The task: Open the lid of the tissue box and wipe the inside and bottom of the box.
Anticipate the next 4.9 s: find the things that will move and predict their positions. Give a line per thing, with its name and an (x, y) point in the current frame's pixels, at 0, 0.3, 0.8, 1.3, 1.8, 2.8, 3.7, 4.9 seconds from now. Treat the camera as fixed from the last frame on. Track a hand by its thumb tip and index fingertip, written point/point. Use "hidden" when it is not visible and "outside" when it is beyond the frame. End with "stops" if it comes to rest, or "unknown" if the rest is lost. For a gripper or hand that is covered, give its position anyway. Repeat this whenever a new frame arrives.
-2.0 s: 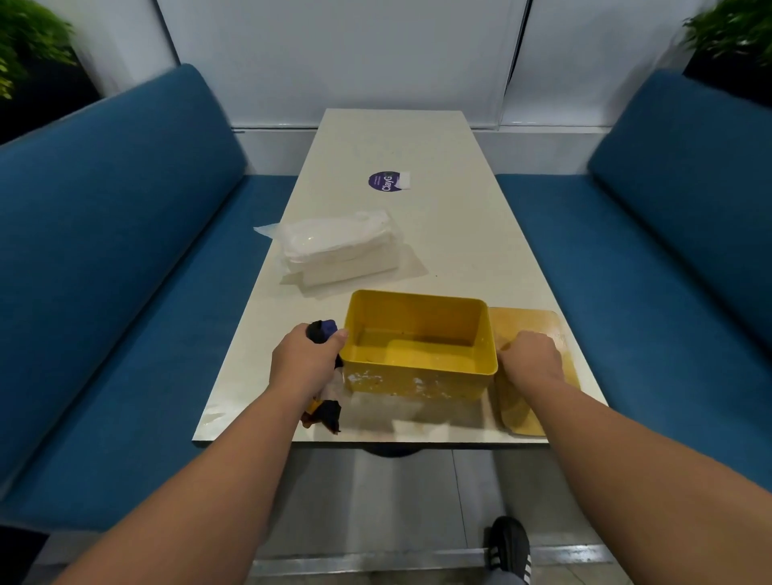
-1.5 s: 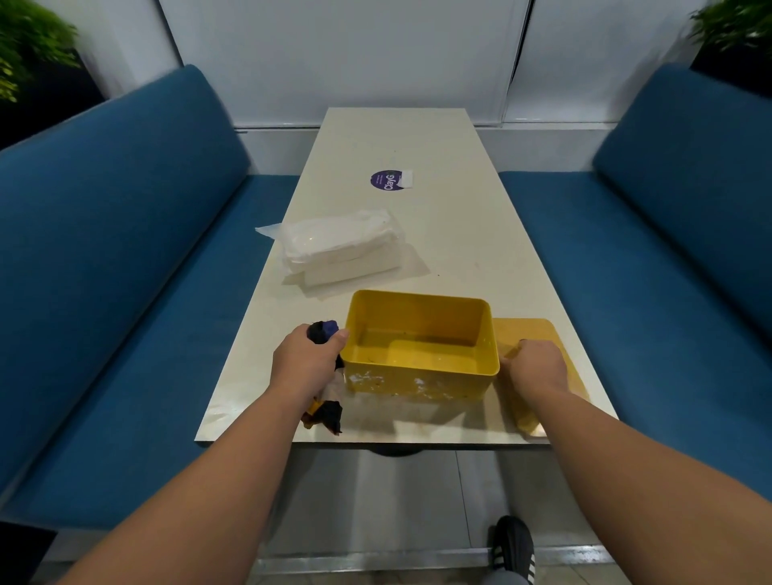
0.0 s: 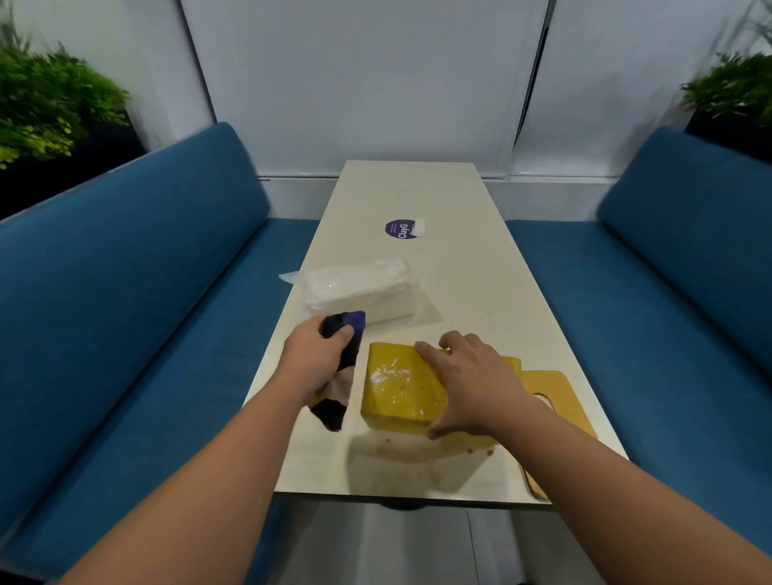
yellow plastic tissue box: (434, 388) (433, 391) (437, 395) (438, 391) (440, 386) (442, 388) (443, 387) (452, 395)
dark multicolored cloth: (340, 368) (379, 357) (415, 357) (327, 378) (373, 375) (414, 393) (413, 388) (419, 371)
left hand: (349, 324)/(347, 323) (402, 336)/(413, 339) (421, 347)/(420, 343) (348, 340)/(348, 347) (389, 349)/(382, 335) (410, 398)/(411, 392) (410, 393)/(412, 384) (418, 369)/(414, 363)
right hand: (422, 438)/(417, 340) (424, 431)/(435, 344) (422, 434)/(434, 346) (423, 434)/(434, 348) (424, 424)/(432, 342) (424, 422)/(432, 342) (424, 421)/(431, 340) (457, 426)/(451, 339)

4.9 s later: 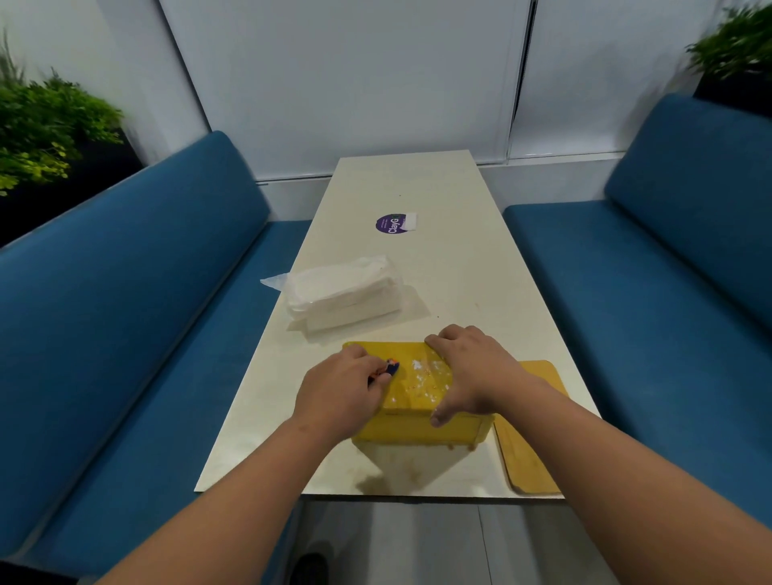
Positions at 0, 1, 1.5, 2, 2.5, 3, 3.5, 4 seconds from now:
dark multicolored cloth: (388, 369) (380, 389) (414, 395) (399, 396) (365, 405) (394, 403) (353, 379) (401, 349)
left hand: (386, 367)/(385, 361) (379, 394)/(376, 385) (413, 412)/(408, 396) (397, 413)/(392, 396) (359, 422)/(354, 407) (396, 407)/(394, 396) (353, 377)/(347, 378) (407, 342)/(410, 333)
right hand: (426, 423)/(423, 335) (426, 430)/(423, 338) (424, 429)/(423, 337) (426, 425)/(424, 335) (427, 422)/(426, 333) (425, 426)/(424, 334) (443, 426)/(452, 324) (451, 429)/(460, 333)

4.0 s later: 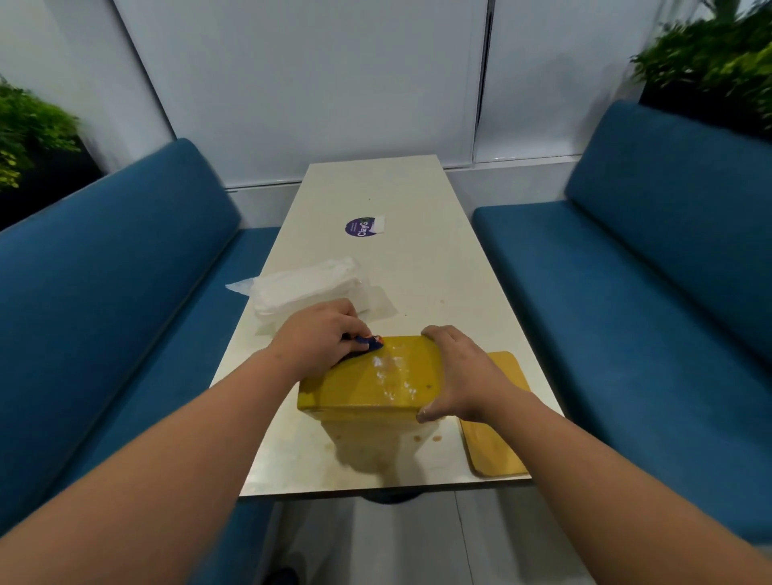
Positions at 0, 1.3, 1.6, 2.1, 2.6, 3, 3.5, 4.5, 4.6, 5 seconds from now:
dark multicolored cloth: (364, 345) (414, 346) (380, 342) (375, 343) (349, 345) (393, 379) (382, 371) (404, 364) (427, 387) (419, 387)
left hand: (369, 338)/(373, 330) (423, 341)/(417, 334) (390, 335)/(382, 332) (382, 333)/(380, 327) (348, 353)/(347, 334) (385, 391)/(391, 376) (374, 380)/(377, 367) (400, 369)/(401, 358) (422, 396)/(424, 384) (412, 399)/(415, 386)
right hand: (413, 419)/(421, 327) (435, 341)/(430, 348) (436, 340)/(431, 344) (426, 333)/(426, 346) stops

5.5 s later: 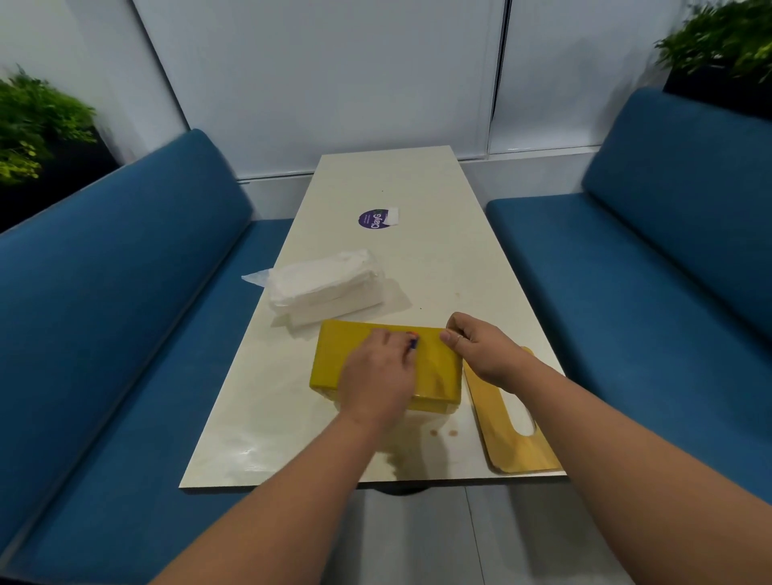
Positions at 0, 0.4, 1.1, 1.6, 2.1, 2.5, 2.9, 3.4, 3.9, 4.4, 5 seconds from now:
yellow plastic tissue box: (386, 363) (386, 361) (384, 362) (383, 360) (392, 357) (388, 360) (382, 362) (385, 359) (359, 348) (370, 394) (350, 403)
dark multicolored cloth: (413, 344) (403, 329) (428, 352) (443, 349) (349, 339) (330, 334) (285, 382) (285, 387) (297, 420) (320, 505) (298, 515)
left hand: (410, 343)/(409, 334) (400, 330)/(399, 325) (423, 353)/(430, 346) (444, 350)/(444, 343) (348, 341)/(348, 334) (330, 333)/(330, 326) (321, 323)/(318, 310) (315, 322)/(313, 308) (288, 346)/(299, 353) (314, 430)/(319, 425) (278, 452)/(281, 440)
right hand: (439, 330)/(443, 339) (438, 327)/(441, 340) (438, 321)/(439, 340) (440, 325)/(444, 344) (439, 322)/(440, 339) (436, 324)/(438, 342) (434, 325)/(431, 332) (344, 398)/(329, 310) (397, 394)/(396, 297) (408, 459)/(408, 372) (375, 434)/(367, 378)

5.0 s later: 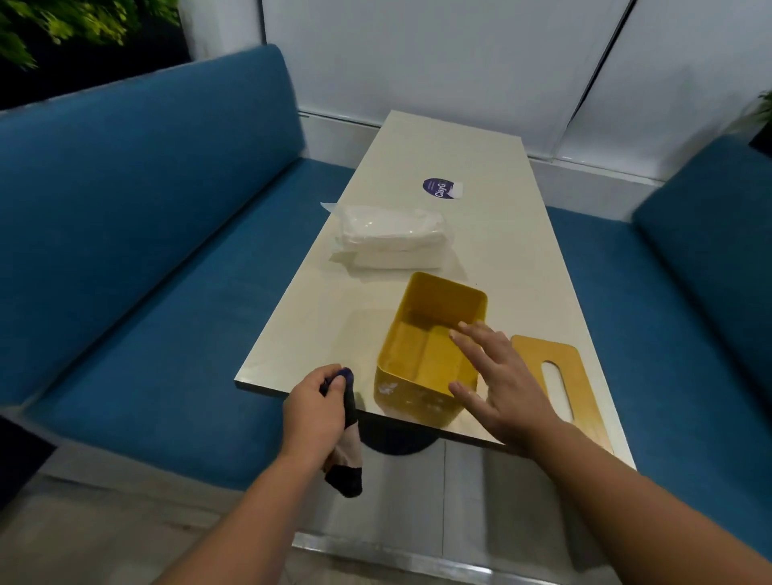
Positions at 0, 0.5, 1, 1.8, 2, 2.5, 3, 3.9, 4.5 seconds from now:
dark multicolored cloth: (345, 434) (373, 462) (401, 414) (401, 416) (406, 410) (404, 431) (408, 433) (404, 437) (409, 416)
left hand: (337, 375)/(340, 365) (357, 396)/(359, 396) (377, 378)/(375, 376) (368, 378)/(377, 379) (370, 377)/(378, 373) (367, 388)/(368, 387) (370, 389)/(376, 384) (372, 394)/(376, 395) (369, 377)/(372, 377)
right hand: (450, 380)/(451, 328) (403, 371)/(413, 383) (402, 374)/(402, 379) (395, 369)/(392, 372) stops

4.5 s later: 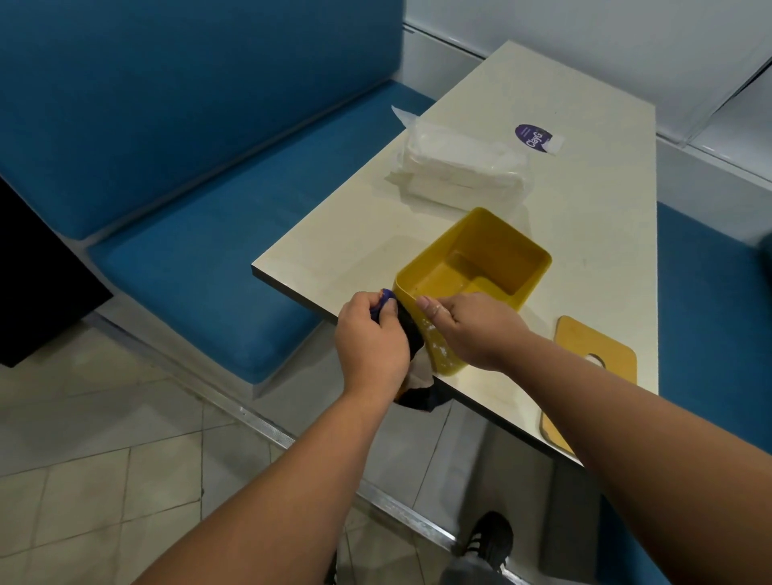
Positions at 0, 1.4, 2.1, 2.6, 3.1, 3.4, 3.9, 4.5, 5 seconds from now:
dark multicolored cloth: (415, 353) (383, 398) (454, 382) (466, 399) (440, 381) (438, 381) (413, 391) (428, 393) (442, 412)
left hand: (386, 299)/(389, 301) (369, 329)/(373, 334) (431, 315)/(432, 327) (449, 330)/(451, 339) (424, 324)/(428, 332) (425, 326)/(426, 331) (398, 332)/(402, 335) (405, 331)/(409, 337) (420, 353)/(418, 353)
right hand: (415, 295)/(415, 303) (448, 288)/(442, 311) (427, 298)/(426, 311) (428, 298)/(434, 320) (427, 298)/(430, 315) (426, 297)/(431, 317) (430, 304)/(427, 309) (426, 302)/(438, 318) (425, 302)/(436, 317)

